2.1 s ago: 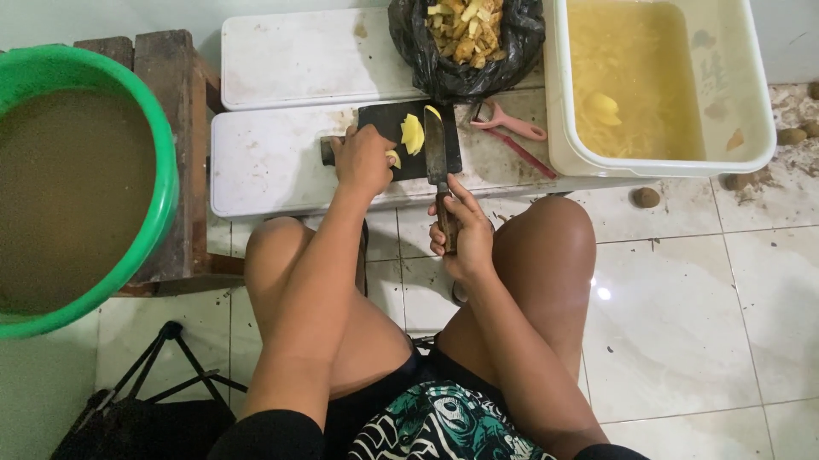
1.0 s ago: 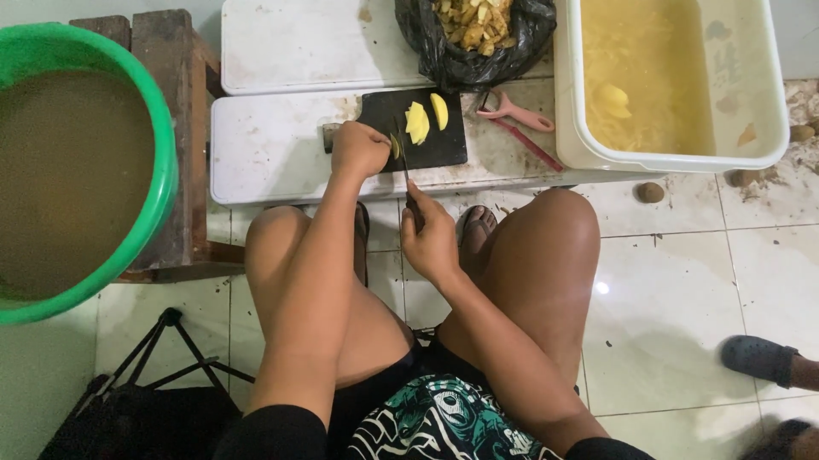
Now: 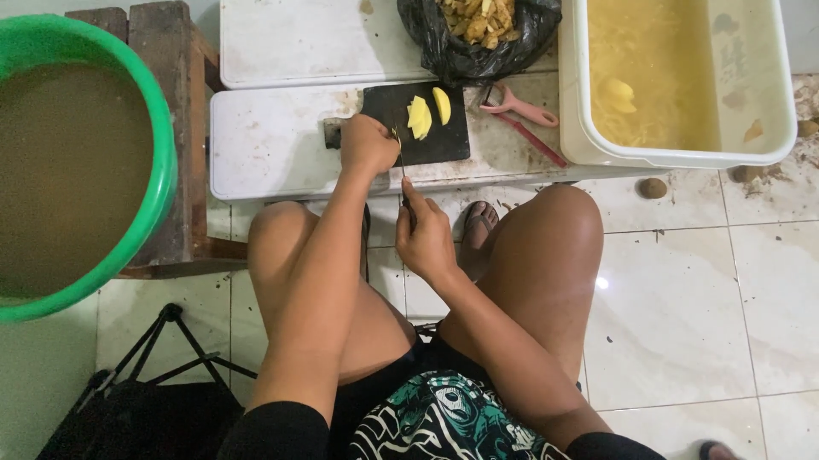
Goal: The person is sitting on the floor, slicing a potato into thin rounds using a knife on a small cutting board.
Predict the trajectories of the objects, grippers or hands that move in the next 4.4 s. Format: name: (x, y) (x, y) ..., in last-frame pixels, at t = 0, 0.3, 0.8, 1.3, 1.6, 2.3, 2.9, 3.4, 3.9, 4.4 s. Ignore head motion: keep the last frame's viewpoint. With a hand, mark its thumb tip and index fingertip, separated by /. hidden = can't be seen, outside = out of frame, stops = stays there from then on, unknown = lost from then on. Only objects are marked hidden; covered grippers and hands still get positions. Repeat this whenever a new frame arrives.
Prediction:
kitchen knife: (403, 175) (403, 173) (406, 177) (410, 170) (412, 172) (431, 170) (488, 140) (496, 142) (442, 157) (452, 130)
small peeled potato piece: (395, 138) (396, 136) (393, 134) (394, 126) (397, 127) (404, 107) (402, 108) (401, 109) (399, 110) (394, 113)
peeled potato wedge: (443, 105) (443, 105) (443, 105) (443, 105) (443, 105) (443, 105) (446, 110) (450, 111) (369, 83) (355, 97)
left hand: (384, 146)/(386, 139) (385, 139)/(388, 137) (383, 138)/(386, 140) (373, 116)/(382, 139) (388, 127)/(368, 116) (391, 114)/(382, 101) (429, 125)/(451, 99) (440, 104)/(444, 102) (361, 90)/(363, 86) (344, 101)/(345, 102)
right hand: (408, 210)/(404, 181) (408, 207)/(405, 178) (410, 217)/(410, 186) (416, 207)/(409, 178) (420, 210)/(410, 182) (446, 223)/(437, 192) (488, 193)/(493, 159) (501, 182)/(504, 159) (481, 175)/(468, 162) (491, 132)/(477, 120)

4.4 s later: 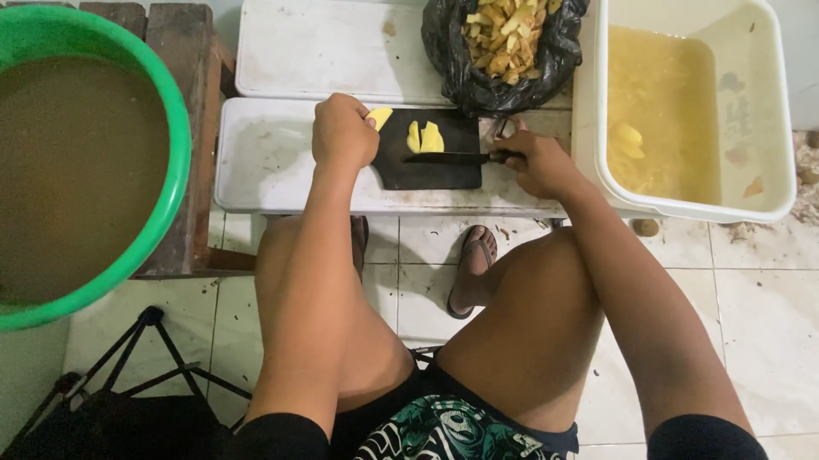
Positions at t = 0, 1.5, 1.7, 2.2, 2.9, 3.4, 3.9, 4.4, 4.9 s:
kitchen knife: (468, 158) (437, 208) (430, 206) (424, 207) (423, 203) (423, 202) (420, 201) (421, 200) (416, 190)
stack of potato slices: (431, 138) (437, 118) stops
peeled potato wedge: (377, 119) (405, 165) (407, 159) stops
left hand: (366, 121)/(366, 122) (397, 157)/(390, 159) stops
right hand: (507, 164)/(493, 150) (443, 243)/(446, 216) (434, 244)/(438, 218) (427, 241)/(426, 209) (427, 245)/(426, 211) (427, 243)/(425, 209) (424, 241)/(421, 209) (426, 239)/(425, 206) (421, 226)/(418, 196)

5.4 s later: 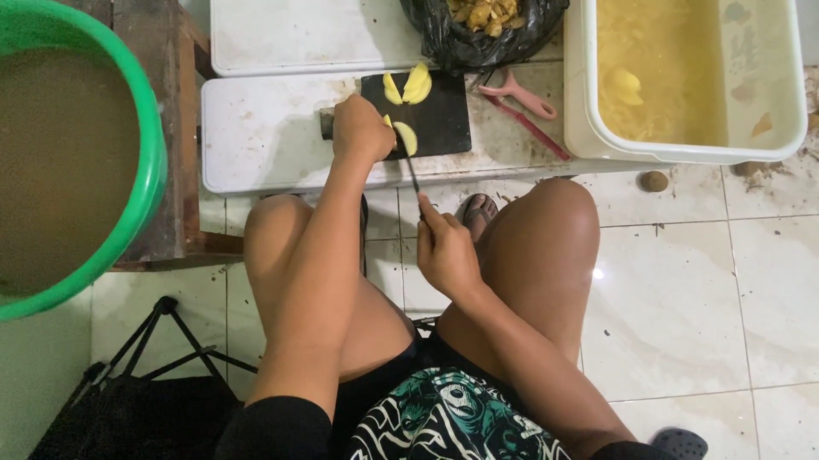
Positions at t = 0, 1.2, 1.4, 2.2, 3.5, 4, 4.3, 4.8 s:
kitchen knife: (416, 184) (405, 172) (404, 172) (402, 168) (442, 174) (426, 174) (411, 173) (403, 175)
thin half-round potato slice: (407, 138) (438, 124) stops
left hand: (381, 127)/(374, 128) (382, 131)/(378, 130) (381, 131)/(380, 132) (383, 129)/(378, 134) (422, 125)/(398, 105) (389, 114)/(384, 104) (384, 132)/(382, 132) (381, 137)/(378, 132)
right hand: (423, 226)/(421, 195) (412, 212)/(407, 178) (411, 212)/(408, 178) (411, 207)/(406, 177) (446, 219)/(442, 189) (431, 214)/(429, 181) (418, 214)/(417, 182) (408, 216)/(405, 184)

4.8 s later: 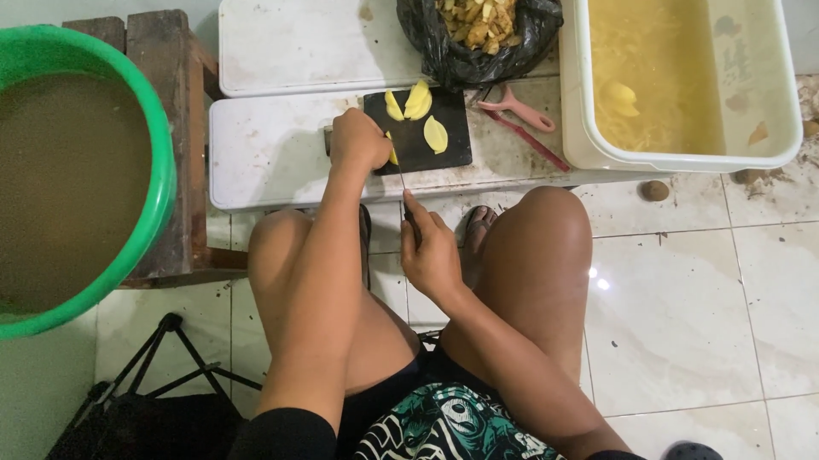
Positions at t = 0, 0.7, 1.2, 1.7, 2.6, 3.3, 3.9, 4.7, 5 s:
kitchen knife: (403, 184) (401, 183) (400, 180) (399, 176) (431, 181) (436, 176) (412, 175) (396, 181) (396, 180)
left hand: (381, 148)/(378, 143) (378, 146)/(376, 141) (380, 143)/(377, 141) (378, 141)/(378, 143) (382, 143)/(378, 141) (424, 124)/(394, 103) (378, 138)/(379, 137) (375, 146)/(367, 139) (375, 146)/(366, 142)
right hand: (408, 224)/(406, 193) (406, 224)/(404, 192) (407, 219)/(405, 188) (404, 214)/(402, 183) (436, 223)/(434, 192) (441, 222)/(434, 190) (419, 217)/(419, 185) (401, 219)/(398, 187) (400, 217)/(399, 185)

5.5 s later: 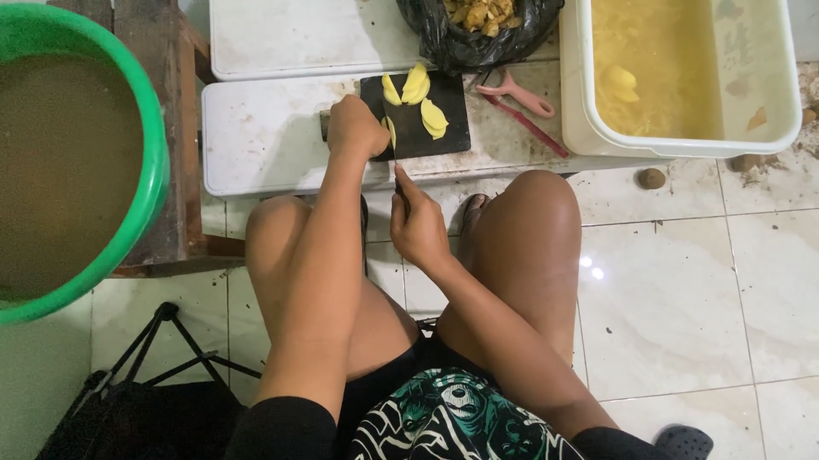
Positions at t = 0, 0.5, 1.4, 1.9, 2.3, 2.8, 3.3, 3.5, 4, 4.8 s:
kitchen knife: (395, 161) (427, 171) (439, 162) (424, 169) (405, 172) (406, 170) (405, 170) (404, 172) (402, 171) (399, 165)
left hand: (371, 130)/(369, 132) (378, 135)/(370, 131) (428, 115)/(404, 89) (373, 97)/(371, 87) (377, 137)/(376, 132) (369, 135)/(372, 138) (367, 127)/(370, 135) (366, 127)/(370, 132) (367, 129)/(372, 138) (367, 127)/(374, 140)
right hand: (400, 198)/(399, 167) (431, 214)/(433, 180) (443, 211)/(439, 175) (430, 212)/(429, 178) (416, 211)/(412, 179) (418, 207)/(414, 176) (414, 208)/(408, 175) (414, 208)/(408, 176) (411, 209)/(407, 176) (409, 202)/(405, 172)

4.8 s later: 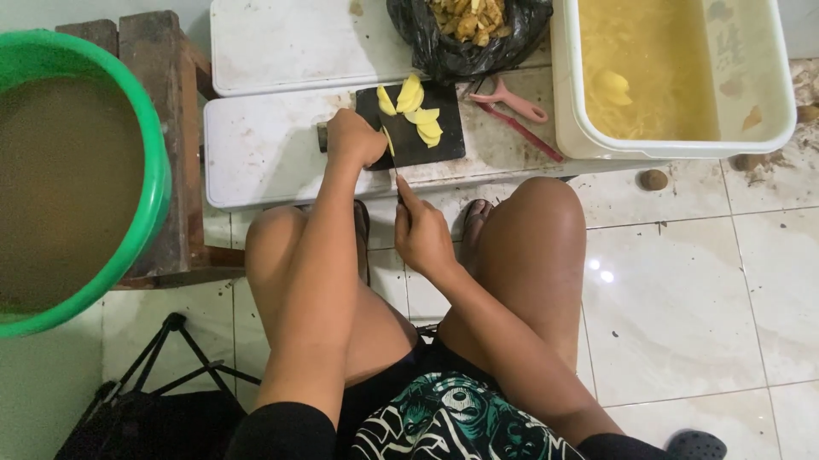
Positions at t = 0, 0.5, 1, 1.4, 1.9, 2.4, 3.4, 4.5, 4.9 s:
kitchen knife: (395, 171) (421, 174) (438, 170) (432, 165) (401, 173) (396, 176) (403, 182) (416, 169) (414, 169)
left hand: (365, 135)/(371, 147) (364, 140)/(368, 147) (420, 122)/(394, 98) (402, 101)/(385, 96) (371, 142)/(367, 136) (368, 144)/(369, 140) (363, 135)/(366, 138) (379, 155)/(380, 141) (376, 129)/(370, 137)
right hand: (406, 207)/(401, 178) (434, 222)/(428, 190) (446, 219)/(437, 188) (439, 215)/(436, 181) (411, 217)/(408, 183) (409, 216)/(404, 185) (408, 218)/(406, 186) (421, 211)/(421, 178) (421, 210)/(419, 177)

